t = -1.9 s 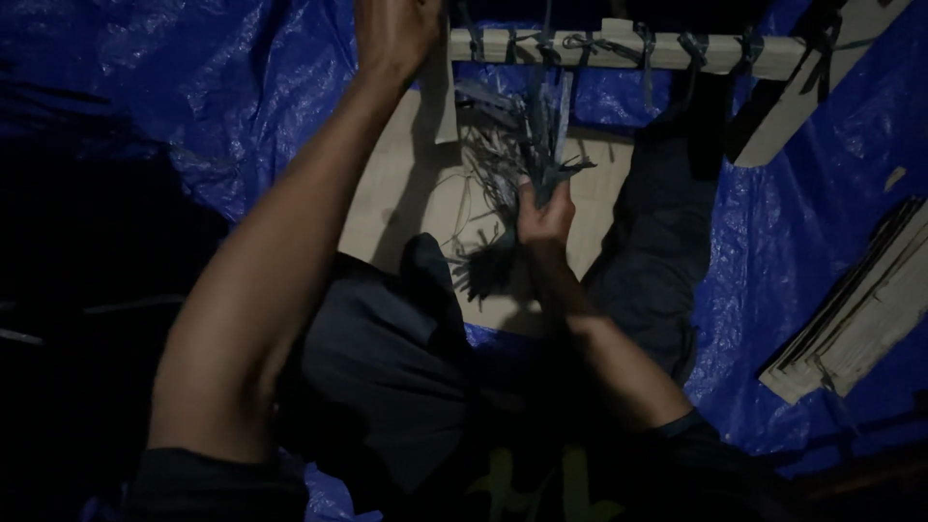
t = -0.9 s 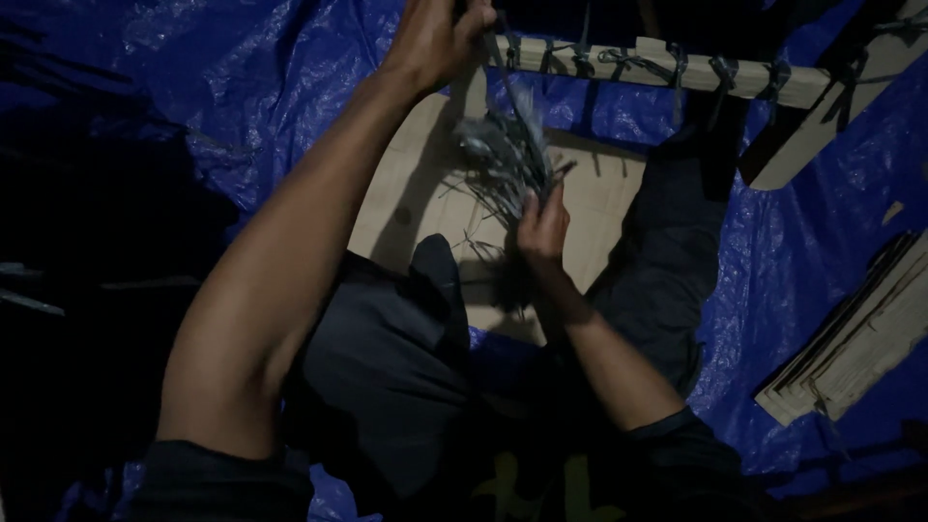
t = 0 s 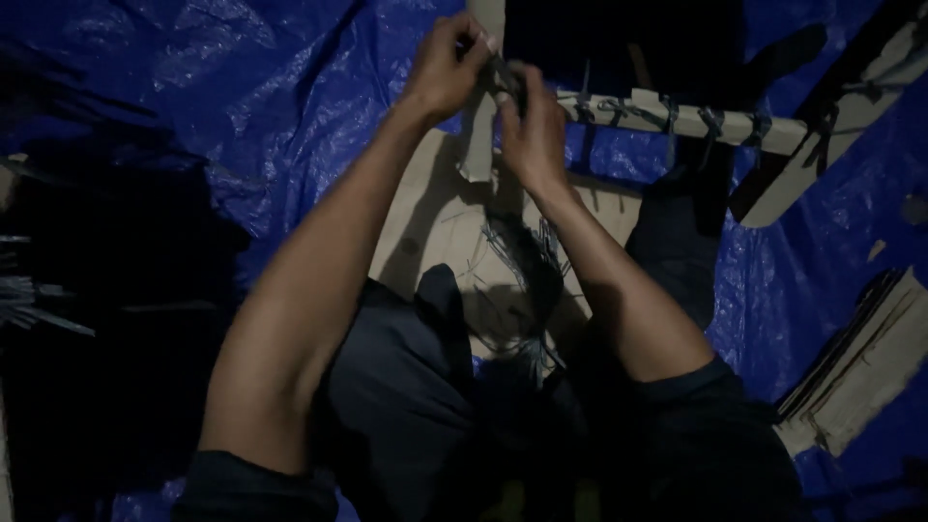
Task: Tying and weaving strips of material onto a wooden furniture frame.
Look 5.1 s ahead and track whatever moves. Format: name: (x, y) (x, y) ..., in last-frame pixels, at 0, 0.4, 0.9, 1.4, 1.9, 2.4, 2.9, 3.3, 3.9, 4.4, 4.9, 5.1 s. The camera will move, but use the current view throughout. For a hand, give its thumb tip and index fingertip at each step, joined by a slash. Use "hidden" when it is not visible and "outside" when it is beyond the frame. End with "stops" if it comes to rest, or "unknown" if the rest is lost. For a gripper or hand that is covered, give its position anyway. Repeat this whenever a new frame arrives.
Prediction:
grey plastic tying strip: (494, 65) (525, 47) (525, 14) (509, 21) (485, 19) (480, 29) (458, 15) (494, 30) (506, 40) (497, 30) (502, 10) (504, 1)
left hand: (493, 39)/(480, 39) (490, 22)/(472, 9) (510, 31)/(491, 2) (509, 41)/(497, 5) (478, 16)/(481, 27) (473, 26)/(469, 24) (377, 10)/(376, 7) (476, 14)/(475, 11) (485, 15)/(490, 13) (481, 14)/(484, 13) (510, 6)/outside outside
right hand: (505, 94)/(514, 70) (530, 73)/(518, 76) (556, 21)/(557, 26) (515, 10)/(521, 18) (487, 27)/(522, 3) (483, 33)/(514, 12) (490, 25)/(541, 21) (503, 18)/(526, 13) (533, 47)/(524, 34) (505, 16)/(503, 7) (511, 33)/outside (503, 21)/(501, 21)

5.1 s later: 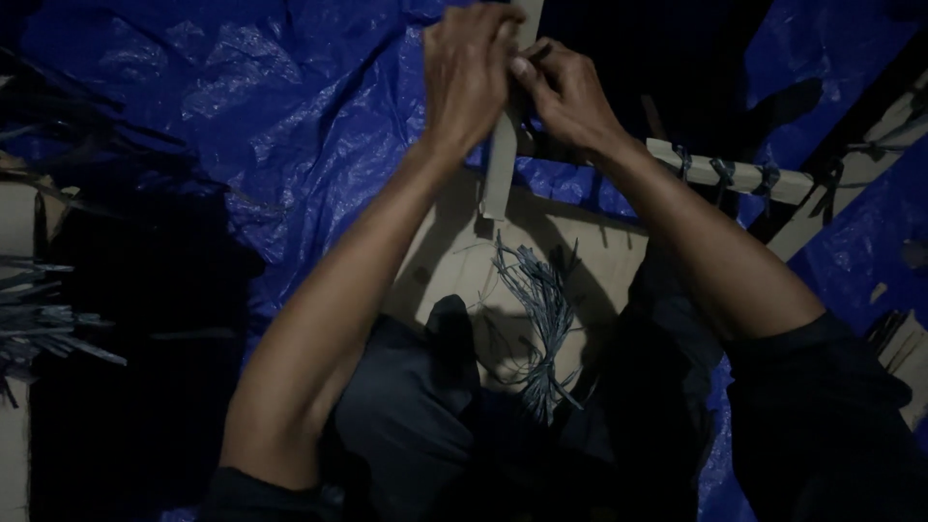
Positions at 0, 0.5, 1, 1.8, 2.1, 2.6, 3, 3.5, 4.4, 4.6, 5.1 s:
grey plastic tying strip: (528, 52) (514, 73) (517, 72) (511, 71) (520, 54) (517, 63) (510, 58) (508, 54) (501, 70) (500, 65) (506, 62)
left hand: (502, 44)/(519, 29) (506, 78)/(502, 63) (511, 57)/(519, 66) (489, 48)/(489, 43) (514, 54)/(507, 51) (513, 50)/(501, 49) (503, 46)/(492, 46) (513, 57)/(502, 55) (455, 38)/(456, 44) (491, 49)/(485, 49) (493, 57)/(500, 37)
right hand: (526, 69)/(523, 68) (535, 84)/(530, 69) (538, 97)/(531, 74) (558, 62)/(562, 64) (538, 46)/(545, 41) (489, 221)/(480, 209) (487, 209)/(480, 204) (519, 79)/(523, 58) (522, 70)/(518, 64) (509, 55)/(510, 49) (510, 56)/(511, 60)

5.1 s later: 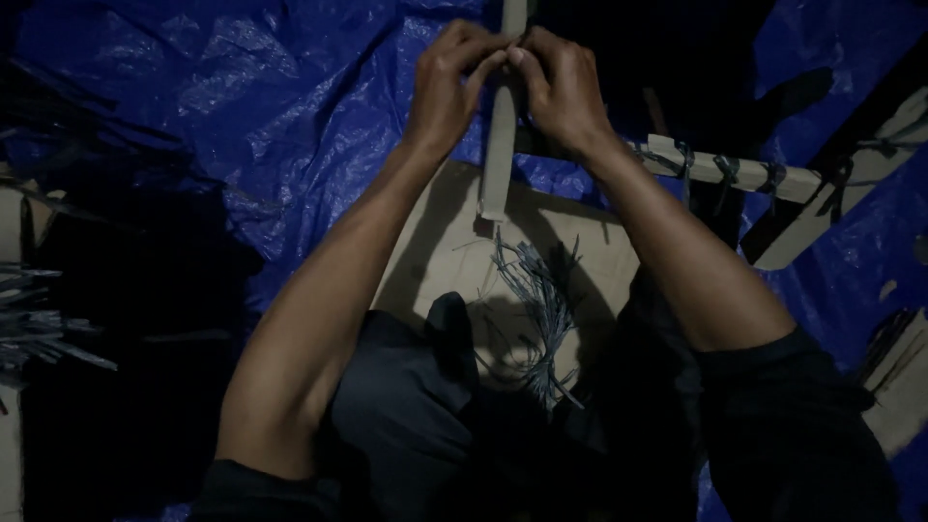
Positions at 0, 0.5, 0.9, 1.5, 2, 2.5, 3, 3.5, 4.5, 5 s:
bundle of grey plastic strips: (548, 319) (548, 319) (548, 319) (548, 319) (548, 319) (548, 319) (548, 319) (554, 312) (563, 279) (543, 277)
grey plastic tying strip: (512, 57) (514, 55) (507, 59) (504, 60) (510, 65) (504, 67) (532, 109) stops
grey plastic tying strip: hidden hidden hidden hidden hidden hidden hidden hidden (572, 208) (554, 178)
left hand: (499, 52)/(506, 31) (507, 72)/(505, 53) (506, 64)/(499, 57) (474, 54)/(459, 51) (504, 71)/(498, 65) (499, 75)/(496, 66) (482, 84)/(471, 69) (438, 114)/(434, 102) (565, 177)/(549, 166) (537, 110)/(525, 108)
right hand: (515, 51)/(517, 54) (523, 45)/(531, 39) (523, 61)/(527, 52) (525, 63)/(523, 65) (519, 67)/(519, 69) (514, 53)/(522, 54) (562, 114)/(565, 110) (539, 321)/(578, 315) (565, 286)/(577, 272) (559, 286)/(568, 277)

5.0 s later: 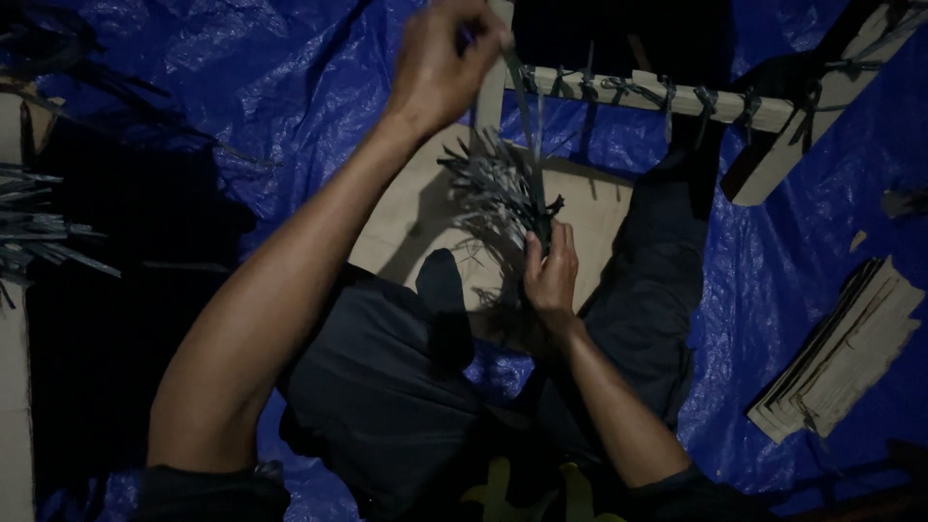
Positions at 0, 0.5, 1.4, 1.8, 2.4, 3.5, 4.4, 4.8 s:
bundle of grey plastic strips: (515, 218) (506, 274) stops
grey plastic tying strip: (523, 109) (533, 53) outside outside outside outside outside outside
right hand: (534, 233)/(544, 224) (540, 181)/(563, 148) outside outside outside outside outside outside

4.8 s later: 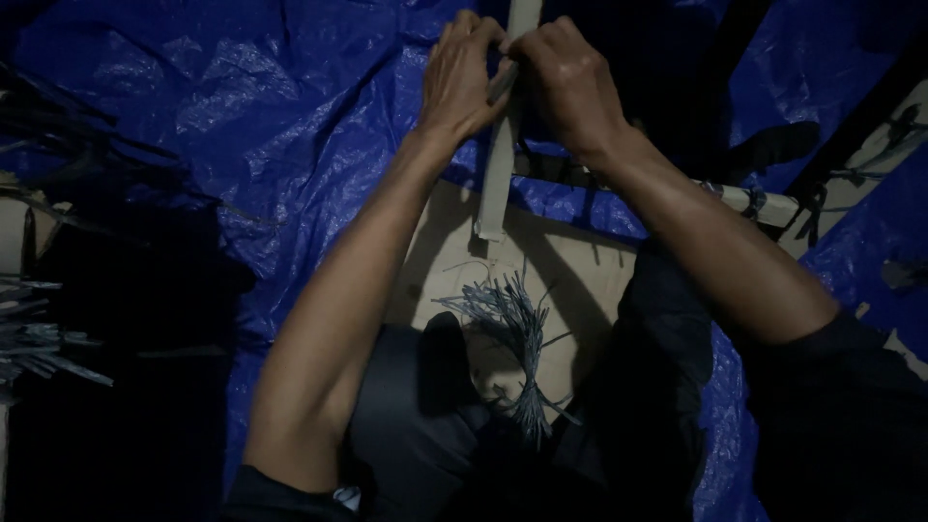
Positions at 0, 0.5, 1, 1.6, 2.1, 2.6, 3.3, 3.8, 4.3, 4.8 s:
grey plastic tying strip: (509, 58) (514, 55) (521, 55) (517, 54) (508, 42) (514, 47) (517, 48) (525, 39) stops
left hand: (505, 65)/(499, 47) (509, 39)/(517, 48) (475, 30)/(473, 40) (488, 46)/(481, 53) (502, 39)/(495, 33) (483, 50)/(485, 47) (509, 54)/(507, 42) (518, 33)/(512, 50) (513, 39)/(514, 51) (505, 24)/(513, 51)
right hand: (529, 74)/(516, 47) (529, 72)/(526, 55) (558, 74)/(562, 74) (528, 18)/(533, 19) (510, 54)/(514, 34) (528, 36)/(525, 40) (527, 63)/(528, 47) (537, 55)/(536, 39) (529, 58)/(536, 46) (530, 61)/(536, 54)

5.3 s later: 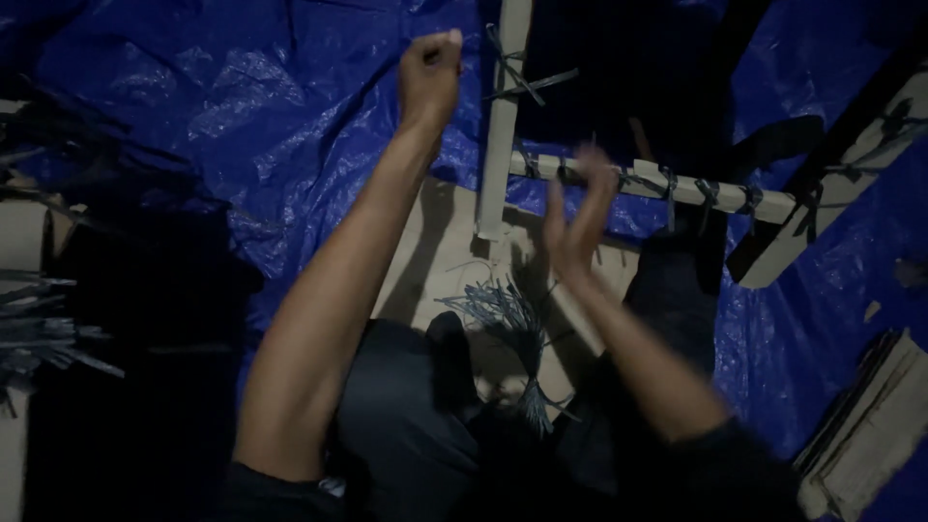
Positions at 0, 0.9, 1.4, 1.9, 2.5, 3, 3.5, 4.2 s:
bundle of grey plastic strips: (522, 342) (538, 260) (540, 250) (538, 249) (534, 224) (534, 216) (530, 232) (500, 316)
grey plastic tying strip: hidden hidden hidden (534, 158) (524, 126) (526, 119) (515, 124) (439, 84)
left hand: (460, 38)/(458, 43) (481, 141)/(477, 129) (522, 141)/(506, 137) (522, 132)/(513, 127) (518, 97)/(511, 84) (515, 98)/(505, 103) (504, 78)/(495, 80) (372, 35)/(377, 43)
right hand: (549, 186)/(575, 162) (544, 280)/(563, 262) (543, 266)/(558, 251) (539, 263)/(558, 245) (536, 229)/(561, 213) (534, 228)/(552, 210) (534, 242)/(549, 220) (546, 251)/(574, 221)

